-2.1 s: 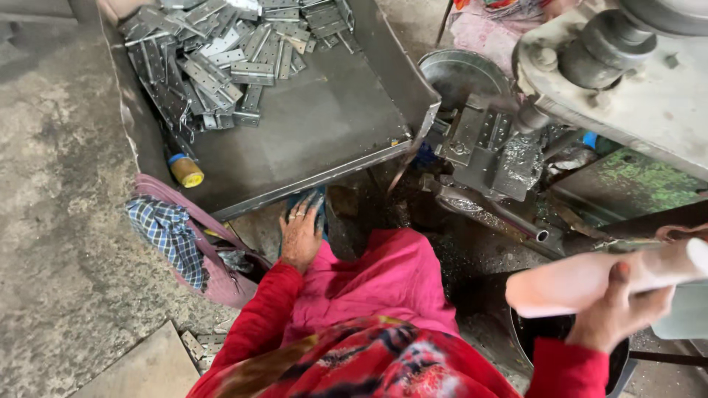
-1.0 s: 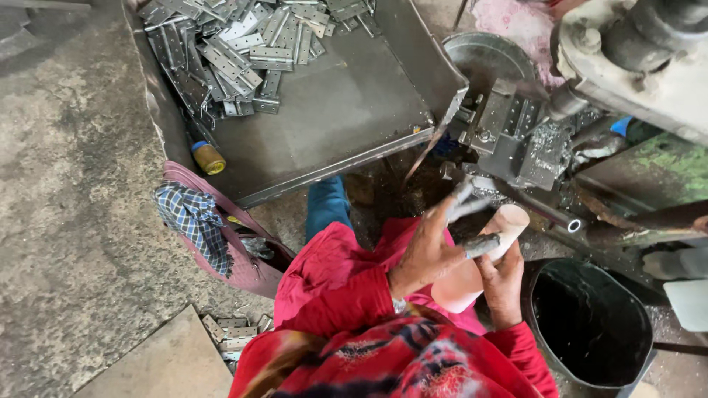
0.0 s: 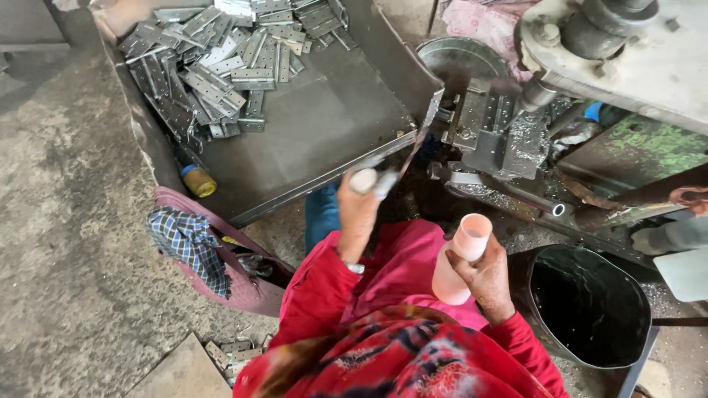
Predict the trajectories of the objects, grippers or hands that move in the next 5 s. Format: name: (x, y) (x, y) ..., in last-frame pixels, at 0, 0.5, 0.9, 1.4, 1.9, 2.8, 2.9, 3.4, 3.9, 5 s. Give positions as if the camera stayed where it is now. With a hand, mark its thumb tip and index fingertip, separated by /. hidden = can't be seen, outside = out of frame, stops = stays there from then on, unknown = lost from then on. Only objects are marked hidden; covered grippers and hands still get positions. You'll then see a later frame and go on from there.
pink plastic bottle: (460, 261) (540, 209) (628, 264) outside outside outside outside (472, 204) (432, 255) (478, 243)
white bottle cap: (363, 180) (349, 219) (358, 213) (360, 207) (359, 210) (359, 210) (361, 209) (354, 193) (434, 200) (470, 192)
left hand: (390, 178)/(375, 163) (366, 216)/(349, 202) (370, 214)/(353, 197) (376, 208)/(359, 191) (376, 210)/(358, 194) (376, 208)/(359, 193) (377, 207)/(359, 192) (371, 184)/(358, 172) (445, 208)/(431, 180) (472, 175)/(477, 190)
right hand: (448, 250)/(461, 232) (487, 207)/(545, 166) (528, 299)/(632, 271) (603, 325)/outside outside (683, 290)/outside (610, 312)/outside (447, 204)/(463, 180) (415, 239)/(423, 216) (445, 240)/(452, 220)

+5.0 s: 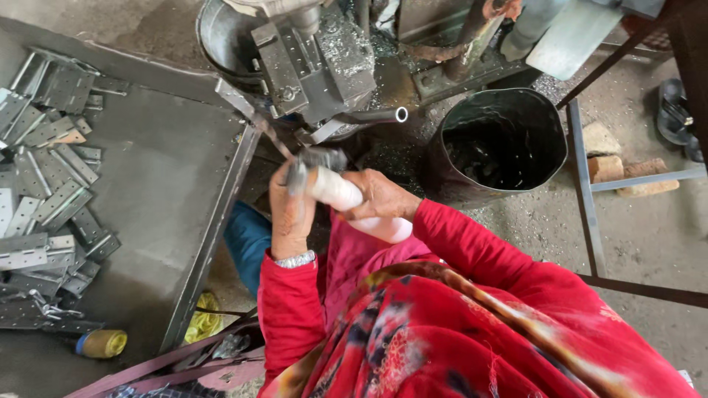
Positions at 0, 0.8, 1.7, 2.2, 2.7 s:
pink plastic bottle: (365, 207) (351, 206) (348, 220) (457, 96) hidden
white bottle cap: (314, 180) (311, 170) (310, 195) (513, 36) hidden
left hand: (300, 166)/(319, 170) (303, 166)/(307, 148) (284, 168)/(311, 162) (222, 266)/(224, 258) (262, 262)/(251, 255)
right hand: (342, 220)/(336, 194) (327, 212)/(319, 183) (322, 227)/(322, 212) (445, 80)/(474, 56) unknown

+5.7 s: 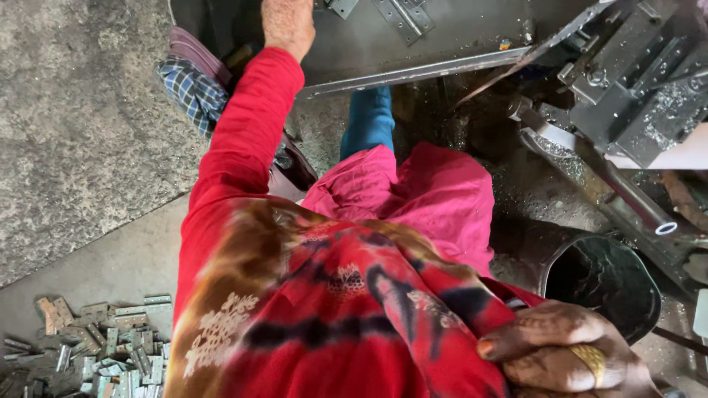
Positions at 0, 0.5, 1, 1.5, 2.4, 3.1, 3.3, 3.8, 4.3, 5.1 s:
metal pipe lever handle: (633, 197) (633, 197) (633, 197) (629, 169) (567, 174) (552, 173) (555, 175) (518, 184) (526, 184) (519, 186)
steel hinge: hidden hidden hidden hidden outside (628, 47) (627, 53) (618, 50) (621, 54) hidden
left hand: (305, 15)/outside (408, 63)/(415, 41) outside outside outside (561, 122)/(567, 103) (568, 117)/(574, 94) (581, 92)/(602, 62) (596, 85)/(610, 60) (610, 63)/(611, 58)
right hand: (546, 391)/(532, 374) outside/(493, 365) (504, 371)/(487, 317) (606, 170)/(646, 148) (556, 191)/(580, 194) (539, 184)/(567, 187) (535, 183)/(566, 183) (507, 195)/(520, 204) (519, 188)/(531, 202) (513, 194)/(525, 206)

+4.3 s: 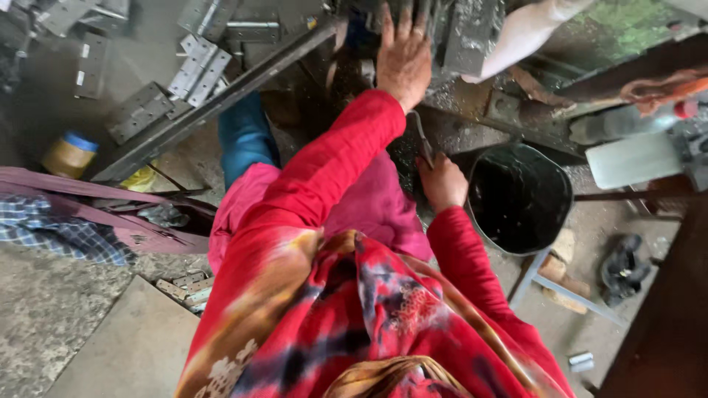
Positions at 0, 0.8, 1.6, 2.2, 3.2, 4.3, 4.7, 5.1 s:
metal pipe lever handle: (425, 149) (420, 154) (465, 129) (458, 133) (434, 154) (420, 162) (445, 178) (469, 128)
steel hinge: (431, 13) hidden (437, 21) (434, 45) (433, 39) (389, 59) (373, 67) hidden
left hand: (427, 46)/(427, 21) (431, 22)/(430, 17) (443, 64)/(447, 49) (413, 79)/(411, 75) (424, 63)/(426, 45) (427, 34)/(426, 24) (375, 96)/(385, 81) (227, 41)/(207, 20)
right hand: (419, 156)/(437, 162) (417, 164)/(434, 168) (457, 121)/(470, 119) (448, 125)/(464, 126) (426, 163)/(444, 168) (416, 168)/(435, 173) (437, 188)/(455, 173) (427, 334)/(397, 322)

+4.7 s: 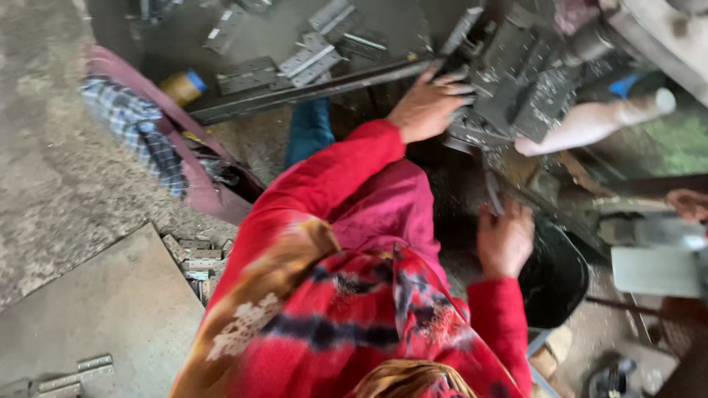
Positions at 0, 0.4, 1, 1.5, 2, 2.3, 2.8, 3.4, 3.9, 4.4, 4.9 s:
metal pipe lever handle: (494, 197) (545, 145) (545, 145) (545, 145) (528, 144) (495, 157) (486, 169) (472, 188) (475, 182) (475, 177) (469, 185)
steel hinge: (334, 17) outside (361, 7) (357, 14) (478, 38) (513, 75) (507, 79) (514, 71) (515, 68) (518, 60) (519, 65)
left hand: (449, 106)/(462, 95) (334, 21)/outside (339, 28)/(346, 6) (334, 35)/(344, 18) (432, 52)/(455, 38) (492, 129)/(493, 109) (494, 100)/(495, 85) (501, 92)/(504, 78) (496, 96)/(500, 80) (492, 96)/(500, 80) (505, 81)/(517, 60)
right hand: (481, 206)/(502, 197) (453, 317)/(432, 294) outside outside/(479, 389) (516, 137)/(542, 127) (495, 170)/(515, 164) (478, 188)/(497, 189) (468, 186)/(486, 201) (466, 186)/(478, 199) (467, 184)/(476, 200) (467, 191)/(476, 207)

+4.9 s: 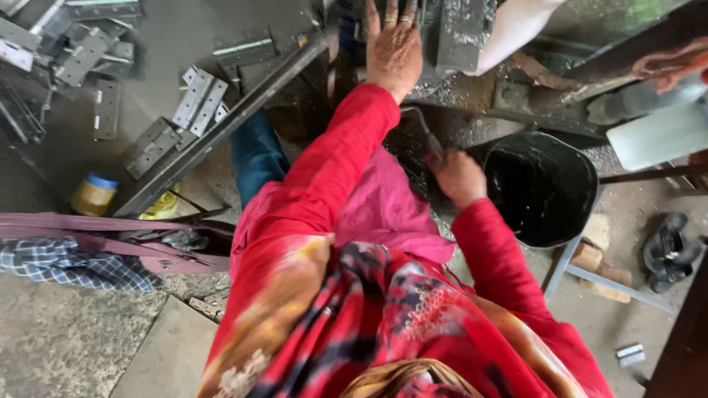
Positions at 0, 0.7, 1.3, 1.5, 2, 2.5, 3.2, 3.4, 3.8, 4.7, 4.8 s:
metal pipe lever handle: (434, 144) (439, 130) (434, 142) (438, 132) (438, 125) (445, 128) (444, 129) (438, 135) (433, 143) (434, 145) (436, 135)
steel hinge: (419, 11) (421, 27) (416, 8) (419, 15) (417, 37) (423, 12) (426, 22) (423, 24) (421, 12) outside (417, 0)
left hand: (416, 29)/outside (414, 71)/(414, 46) (413, 47)/(415, 30) (415, 42)/(417, 18) (407, 85)/(409, 54) (440, 47)/(433, 30) (420, 61)/(413, 42) (425, 58)/(415, 28) (415, 56)/(410, 36) (416, 39)/(416, 23) (414, 34)/(414, 19)
right hand: (433, 152)/(450, 161) (429, 142)/(454, 145) (428, 152)/(448, 154) (431, 153)/(444, 145) (441, 128)/(460, 121) (444, 124)/(455, 123) (433, 139)/(453, 132) (430, 146)/(451, 141) (426, 150)/(444, 155) (426, 155)/(446, 156) (429, 153)/(450, 155)

